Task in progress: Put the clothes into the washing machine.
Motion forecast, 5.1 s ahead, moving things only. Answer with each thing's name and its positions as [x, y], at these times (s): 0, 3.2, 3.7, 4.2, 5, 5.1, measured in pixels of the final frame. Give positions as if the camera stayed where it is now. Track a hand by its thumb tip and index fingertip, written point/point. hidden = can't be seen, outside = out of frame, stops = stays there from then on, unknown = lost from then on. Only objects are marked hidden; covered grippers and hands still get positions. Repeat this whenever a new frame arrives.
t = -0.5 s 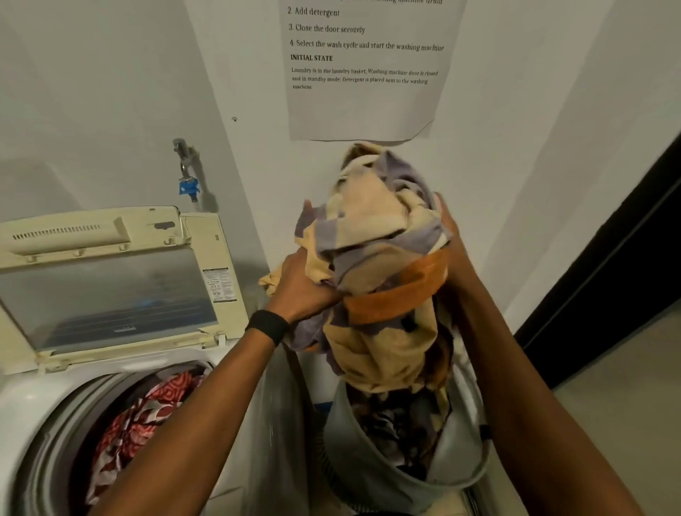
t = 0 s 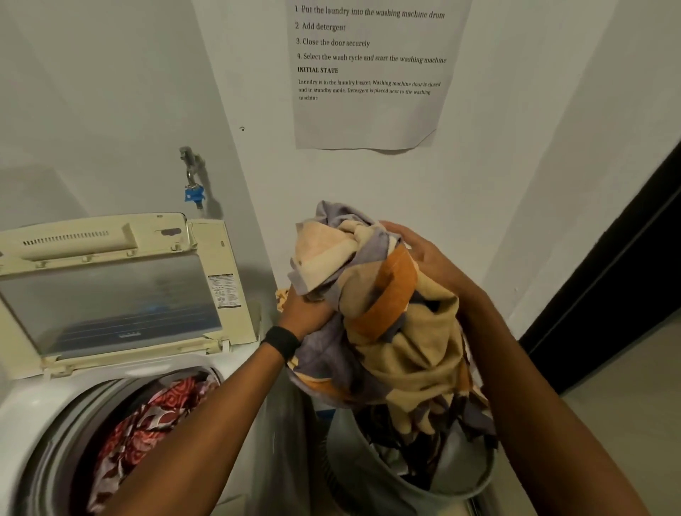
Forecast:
yellow, purple and orange patterned cloth: [378, 314] [177, 427] [182, 445] [181, 457] [186, 460] [192, 467]
left hand: [325, 305]/[309, 296] [97, 423]/[107, 426] [133, 432]/[122, 409] [147, 436]/[133, 444] [150, 475]/[149, 421] [157, 463]/[151, 431]
right hand: [386, 254]/[375, 232] [137, 432]/[162, 402] [150, 404]/[162, 397] [152, 403]/[168, 382] [176, 443]/[183, 409] [184, 449]/[193, 421]

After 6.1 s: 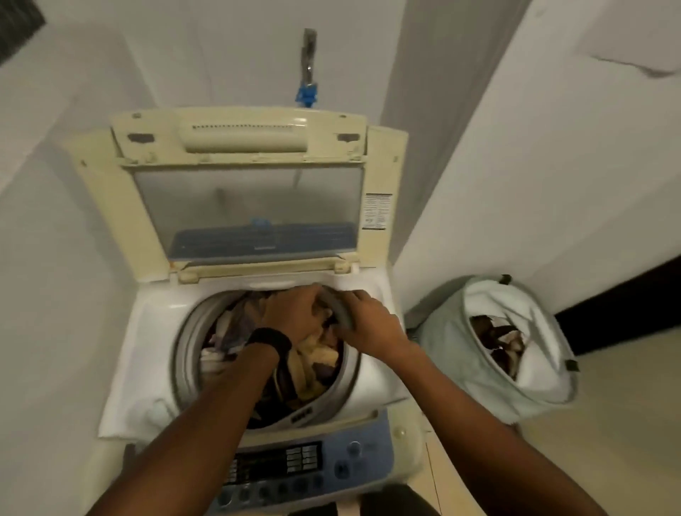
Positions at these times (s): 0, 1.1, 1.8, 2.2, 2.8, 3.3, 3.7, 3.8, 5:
yellow, purple and orange patterned cloth: [293, 356] [331, 319] stops
brown and white leaf-print cloth: [498, 343] [498, 343] [501, 344] [492, 342] [511, 342] [537, 329] [546, 325] [550, 321] [561, 317]
left hand: [330, 308]/[325, 294] [510, 341]/[509, 338] [492, 328]/[494, 341] [476, 327]/[481, 328] [485, 307]/[493, 299] [564, 285]/[555, 282] [540, 256]/[542, 259] [556, 245]/[548, 254] [579, 223]/[572, 242]
right hand: [329, 328]/[335, 291] [522, 355]/[513, 346] [503, 346]/[504, 356] [500, 349]/[492, 329] [534, 311]/[541, 306] [558, 299]/[574, 260] [591, 279]/[601, 282] [591, 274]/[602, 279] [598, 272]/[605, 299]

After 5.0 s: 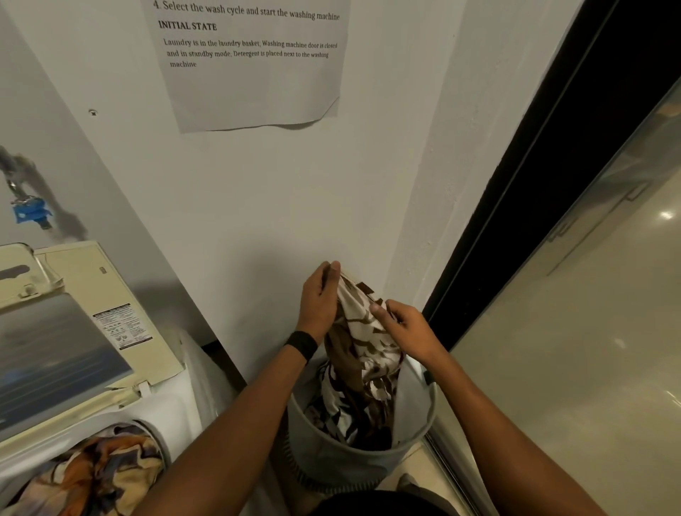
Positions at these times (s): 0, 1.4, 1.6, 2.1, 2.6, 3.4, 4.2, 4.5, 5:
brown and white leaf-print cloth: [360, 362] [355, 366] [368, 355] [359, 375] [369, 366] [365, 367] [361, 365] [357, 361] [350, 330]
left hand: [336, 264]/[338, 284] [326, 258]/[325, 287] [353, 273]/[344, 283] [348, 268]/[344, 291] [374, 281]/[371, 271] [355, 267]/[361, 269] [363, 262]/[364, 261] [369, 267]/[364, 271] [339, 221]/[342, 235]
right hand: [373, 304]/[390, 327] [376, 318]/[374, 332] [407, 275]/[395, 284] [365, 303]/[371, 313] [379, 277]/[377, 291] [367, 283]/[360, 287] [366, 264]/[359, 265] [376, 281]/[370, 262] [330, 342]/[359, 296]

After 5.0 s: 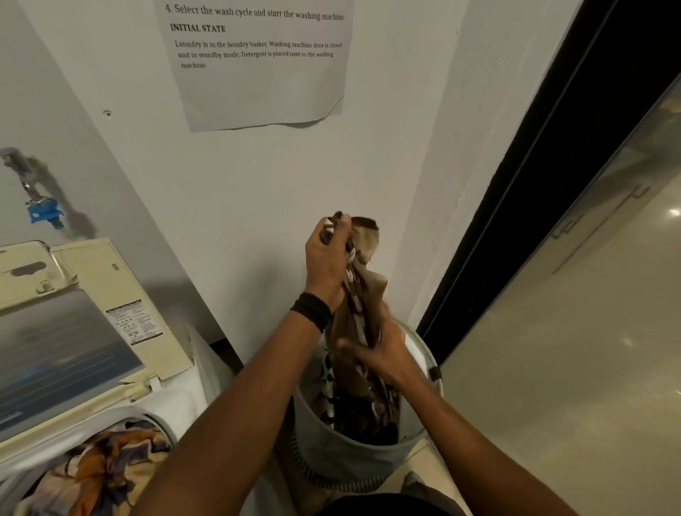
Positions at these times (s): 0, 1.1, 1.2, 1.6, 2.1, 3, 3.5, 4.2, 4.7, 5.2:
brown and white leaf-print cloth: [356, 325] [362, 322] [367, 320] [369, 309] [353, 298] [361, 300] [373, 322] [350, 299] [377, 310] [351, 301]
left hand: [345, 218]/[348, 232] [328, 247]/[319, 256] [325, 259]/[322, 252] [384, 286]/[368, 254] [334, 249]/[316, 233] [353, 256]/[335, 232] [365, 270]/[355, 242] [329, 251]/[317, 241] [389, 292]/[355, 252] [346, 252]/[330, 243]
right hand: [337, 337]/[365, 292] [382, 311]/[373, 297] [398, 278]/[388, 253] [386, 276]/[387, 255] [369, 332]/[365, 322] [360, 324]/[373, 289] [372, 243]/[382, 236] [380, 331]/[374, 319] [367, 258]/[368, 244] [369, 358]/[373, 329]

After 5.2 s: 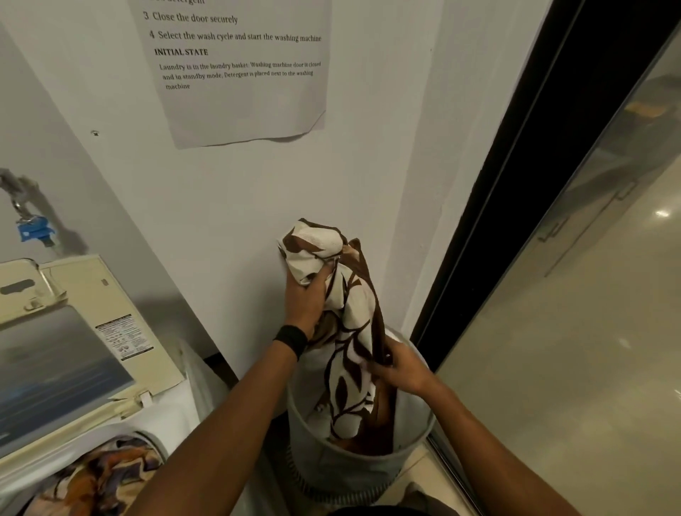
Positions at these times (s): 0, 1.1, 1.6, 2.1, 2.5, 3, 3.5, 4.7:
brown and white leaf-print cloth: [340, 309] [351, 294] [225, 370] [8, 501] outside outside outside outside
left hand: [334, 261]/[318, 252] [343, 257]/[333, 245] unknown
right hand: [360, 365]/[364, 335] [390, 333]/[379, 333] unknown

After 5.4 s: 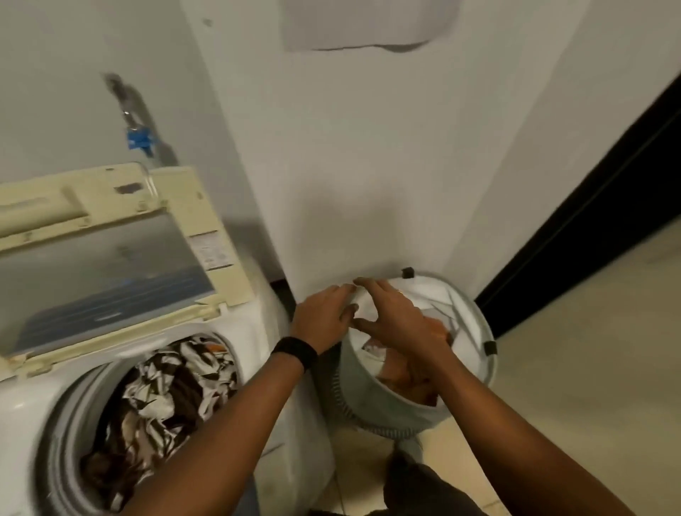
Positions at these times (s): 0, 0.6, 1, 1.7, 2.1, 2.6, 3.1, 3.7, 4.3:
rust-brown cloth with gray backing: [410, 375] [410, 375] [409, 350] [414, 341] [413, 346] [418, 341] [446, 333] [438, 330] [450, 337]
left hand: [355, 304]/[354, 285] [388, 333]/[392, 332] [373, 351]/[378, 351] [396, 336]/[398, 325] [386, 328]/[393, 301] [414, 279]/[395, 275] [416, 253]/[415, 256] [409, 218]/[413, 214] [413, 219]/[416, 229]
right hand: [351, 320]/[356, 279] [420, 339]/[418, 328] [383, 377]/[385, 374] [408, 318]/[403, 313] [418, 312]/[420, 310] [416, 298]/[421, 276] [449, 245]/[452, 245] [451, 281]/[446, 286] [434, 251]/[437, 244]

